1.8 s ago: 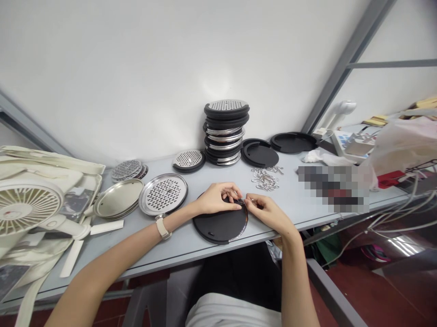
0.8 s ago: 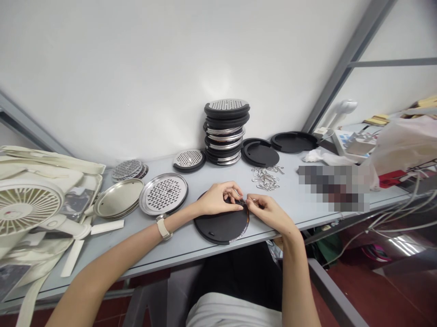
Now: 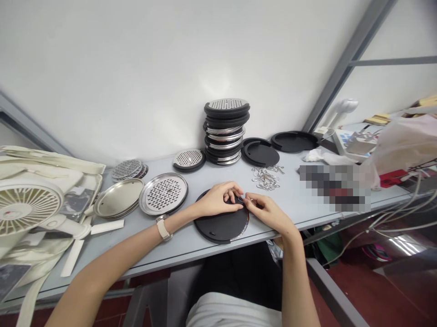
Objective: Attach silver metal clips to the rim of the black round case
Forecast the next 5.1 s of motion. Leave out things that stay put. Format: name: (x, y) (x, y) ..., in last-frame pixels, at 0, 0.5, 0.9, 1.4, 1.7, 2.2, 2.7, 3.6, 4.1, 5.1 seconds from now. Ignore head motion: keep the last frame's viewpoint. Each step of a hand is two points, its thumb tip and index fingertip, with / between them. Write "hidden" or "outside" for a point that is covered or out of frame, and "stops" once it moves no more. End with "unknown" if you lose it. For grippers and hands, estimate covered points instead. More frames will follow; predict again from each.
right hand: (245, 201)/(253, 210) (245, 201)/(252, 210) (246, 194)/(254, 206) (243, 199)/(253, 209) (244, 197)/(255, 208) (241, 197)/(240, 207) (244, 197)/(253, 210) (242, 195)/(247, 209) (243, 197)/(251, 212) (245, 199)/(253, 210)

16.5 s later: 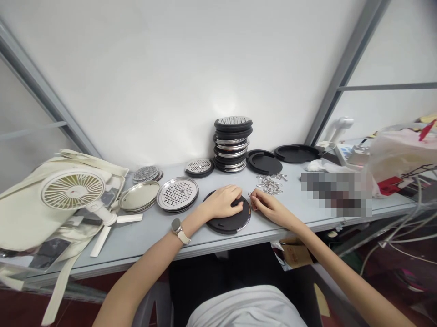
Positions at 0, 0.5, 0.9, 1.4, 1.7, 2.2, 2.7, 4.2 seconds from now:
left hand: (241, 203)/(238, 202) (241, 203)/(239, 202) (245, 203)/(245, 198) stops

